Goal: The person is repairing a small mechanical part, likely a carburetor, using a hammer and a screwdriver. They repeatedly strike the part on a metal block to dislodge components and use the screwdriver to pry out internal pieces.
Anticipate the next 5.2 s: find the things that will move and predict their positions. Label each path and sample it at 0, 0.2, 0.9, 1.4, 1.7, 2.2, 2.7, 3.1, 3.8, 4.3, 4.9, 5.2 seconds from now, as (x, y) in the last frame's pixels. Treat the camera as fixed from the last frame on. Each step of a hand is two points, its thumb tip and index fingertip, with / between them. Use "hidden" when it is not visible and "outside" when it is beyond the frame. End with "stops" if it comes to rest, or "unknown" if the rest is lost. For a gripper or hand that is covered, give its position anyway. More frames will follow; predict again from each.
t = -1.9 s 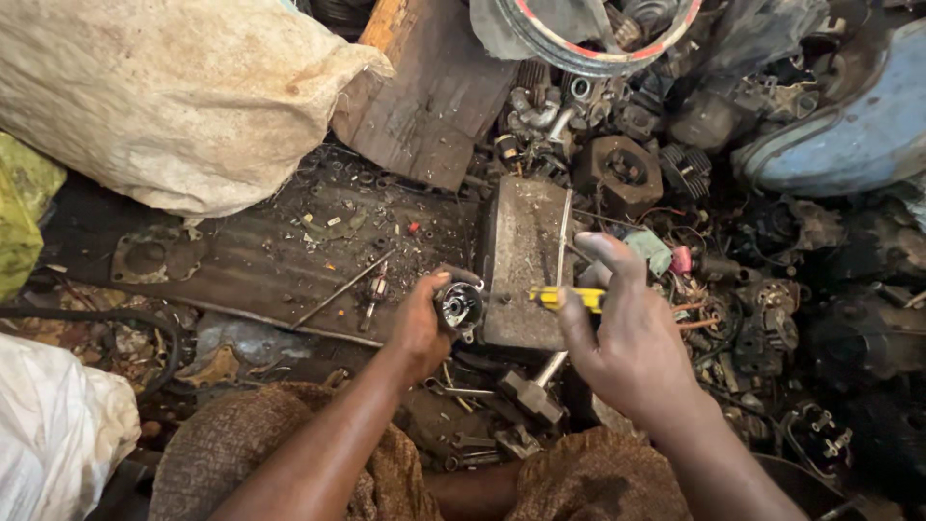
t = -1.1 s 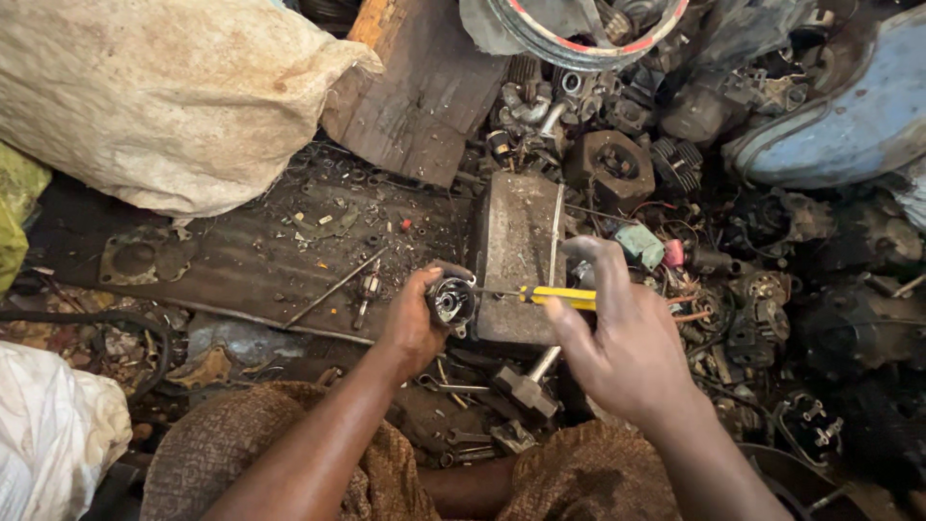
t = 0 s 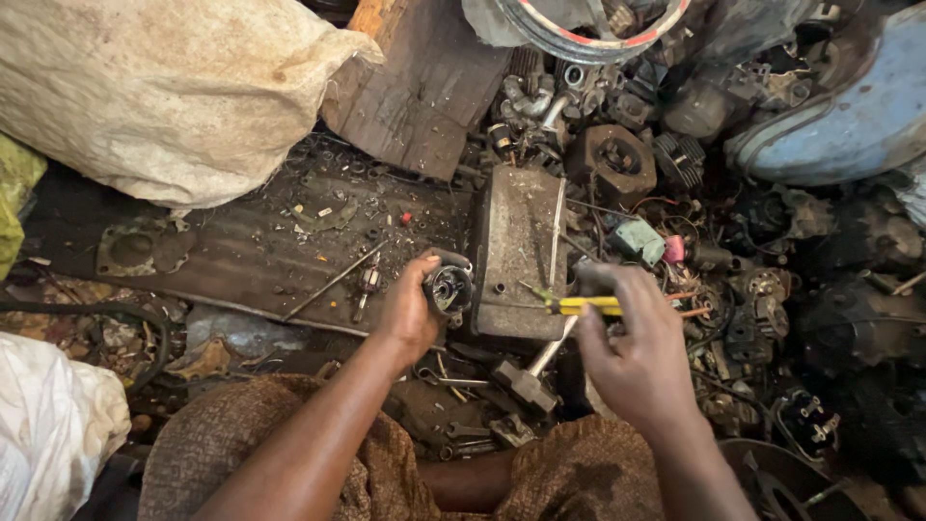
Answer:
round metal housing: (447, 289) (447, 289) (458, 295) (459, 295) (463, 296) (462, 299) (465, 295) (454, 288) (469, 304) (481, 319) (449, 290) (446, 291)
yellow-handled screwdriver: (561, 305) (565, 321) (490, 313) (487, 315) (487, 314) (465, 336) (466, 337) (487, 346) (459, 372) (446, 381) (470, 376) (477, 376)
left hand: (433, 264)/(452, 264) (431, 260)/(452, 260) (451, 273)/(474, 270) (455, 274)/(477, 274) (458, 274)/(478, 274) (464, 278)/(481, 276) (460, 280)/(479, 275) (440, 263)/(462, 260) (465, 299)/(487, 287) (486, 328)/(497, 305) (429, 265)/(458, 257) (426, 262)/(453, 256)
right hand: (589, 308)/(585, 284) (592, 330)/(588, 322) (469, 292)/(477, 281) (468, 291)/(476, 278) (471, 289)/(476, 276) (472, 293)/(472, 283) (472, 294)/(475, 285) (496, 296)/(497, 285) (486, 302)/(457, 304) (504, 308)/(459, 308) (525, 300)/(479, 304) (523, 300)/(475, 304)

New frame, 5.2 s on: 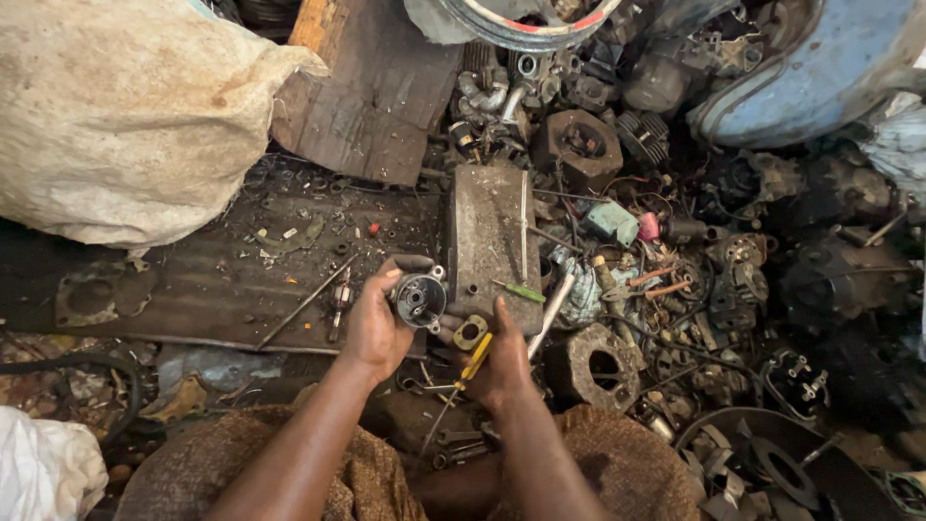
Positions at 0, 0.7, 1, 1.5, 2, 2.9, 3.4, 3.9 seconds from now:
round metal housing: (420, 300) (419, 301) (419, 298) (420, 306) (420, 315) (448, 309) (445, 297) (403, 275)
yellow-handled screwdriver: (463, 379) hidden hidden hidden hidden hidden (501, 354) (542, 328)
small brass-coloured ring plate: (469, 333) (509, 298) (498, 304) hidden hidden hidden (492, 308) (492, 308)
left hand: (395, 273)/(423, 263) (394, 275)/(424, 271) (392, 269)/(421, 267) (377, 256)/(425, 277) (364, 256)/(425, 287) (437, 291)/(455, 291) (448, 302)/(451, 277) (381, 254)/(406, 259)
right hand: (501, 298)/(454, 307) (493, 303)/(507, 294) (490, 299)/(517, 285) (464, 309)/(470, 284) (442, 328)/(447, 284) (467, 306)/(466, 299) (526, 319)/(524, 293) (581, 315)/(587, 304)

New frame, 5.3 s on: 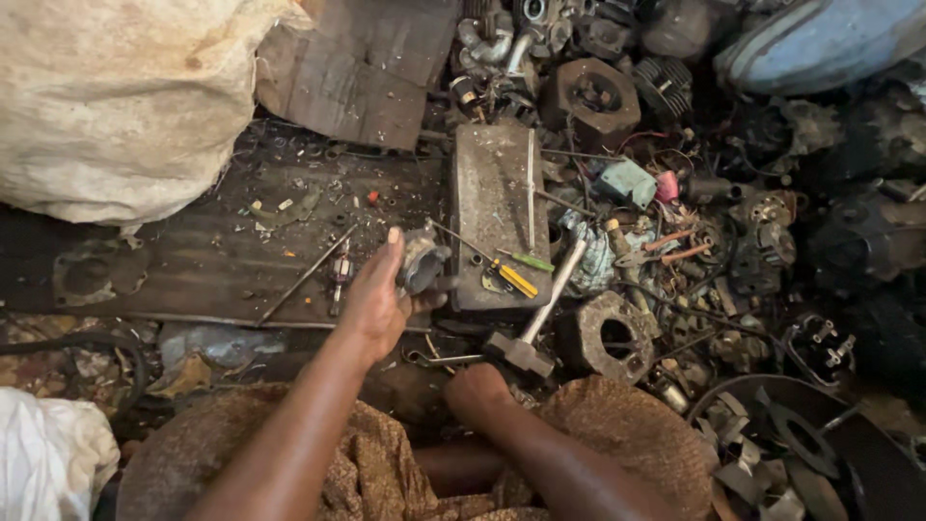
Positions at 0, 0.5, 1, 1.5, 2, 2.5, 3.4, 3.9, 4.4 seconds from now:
round metal housing: (421, 263) (427, 271) (440, 287) (439, 287) (457, 308) (460, 307) (466, 305) (461, 288) (463, 291)
small steel wrench: hidden (513, 319) (492, 287) (480, 304) (497, 312) (498, 285) (501, 227) (506, 281) (501, 282)
left hand: (396, 237)/(429, 244) (404, 239)/(421, 240) (424, 249)/(454, 263) (437, 256)/(458, 267) (456, 272)/(474, 282) (471, 298)/(479, 283) (468, 267)/(474, 272) (454, 257)/(461, 268) (455, 259)/(453, 263)
right hand: (454, 400)/(459, 400) (536, 300)/(537, 287) (537, 287)/(542, 288) (518, 317)/(522, 321) (531, 301)/(534, 310) (461, 312)/(454, 284) (546, 236)/(544, 212) (492, 290)/(496, 291) (481, 297)/(490, 281)

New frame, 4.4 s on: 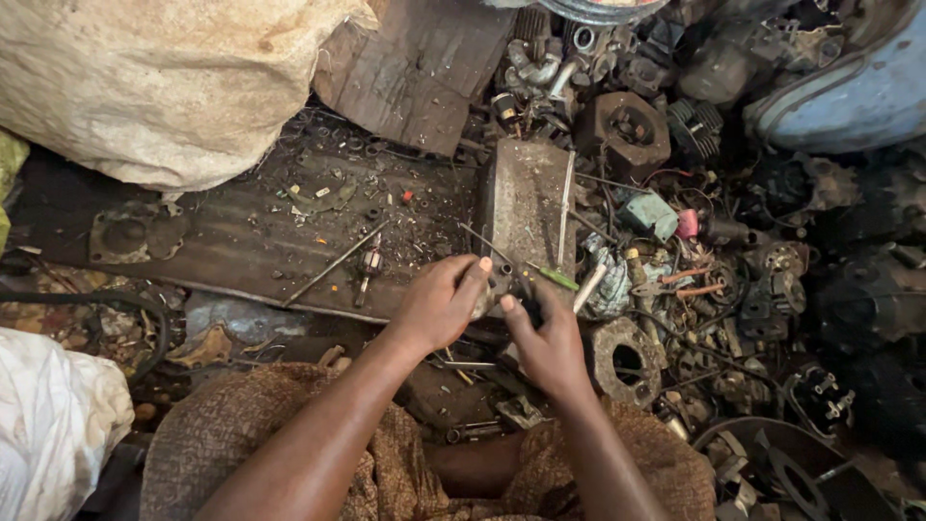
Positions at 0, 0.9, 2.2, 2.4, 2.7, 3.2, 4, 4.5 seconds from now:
round metal housing: (488, 297) (488, 292) (485, 293) (485, 293) (482, 291) (480, 292) (474, 288) (467, 288)
small steel wrench: (535, 291) (525, 290) (517, 291) (520, 290) (513, 284) (515, 290) (515, 283) (522, 296)
left hand: (486, 264)/(480, 269) (487, 260)/(481, 263) (485, 262)/(478, 265) (484, 261)/(476, 262) (484, 260)/(475, 262) (475, 257)/(481, 264) (465, 253)/(479, 240) (454, 284)/(462, 211)

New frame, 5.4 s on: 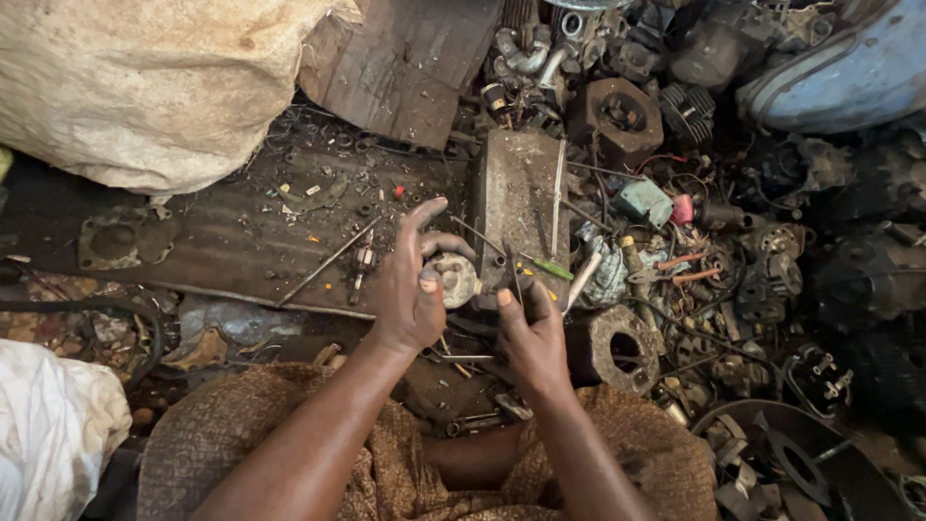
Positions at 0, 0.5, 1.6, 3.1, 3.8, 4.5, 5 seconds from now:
round metal housing: (451, 279) (455, 282) (459, 278) (463, 299) (461, 292) stops
small steel wrench: (515, 276) (502, 280) (484, 306) (500, 319) (508, 305) (518, 289) (506, 293)
left hand: (430, 275)/(437, 199) (438, 270)/(440, 202) (443, 233)/(469, 253) (455, 241)/(470, 265) (460, 246)/(455, 254) (454, 235)/(454, 264) (461, 239)/(466, 259)
right hand: (502, 295)/(504, 290) (489, 299)/(490, 290) (486, 327)/(475, 332) (501, 337)/(498, 329) (542, 334)/(536, 332) (492, 297)/(493, 292) (484, 296)/(490, 289)

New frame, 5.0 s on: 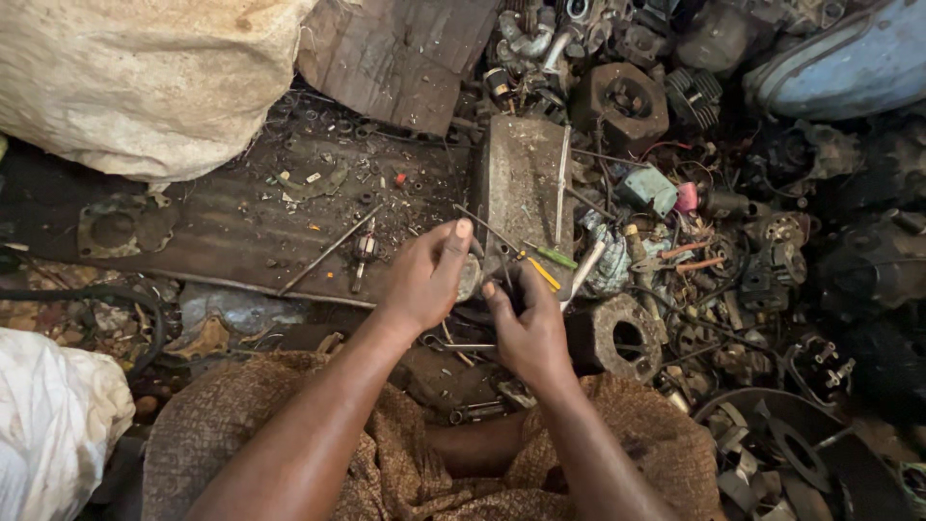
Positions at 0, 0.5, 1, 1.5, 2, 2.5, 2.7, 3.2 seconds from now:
left hand: (465, 227)/(469, 248) (465, 229)/(468, 232) (467, 228)/(473, 243) (471, 230)/(470, 244) (469, 231)/(462, 258) (468, 234)/(466, 248) (469, 232)/(459, 225) (470, 233)/(464, 255)

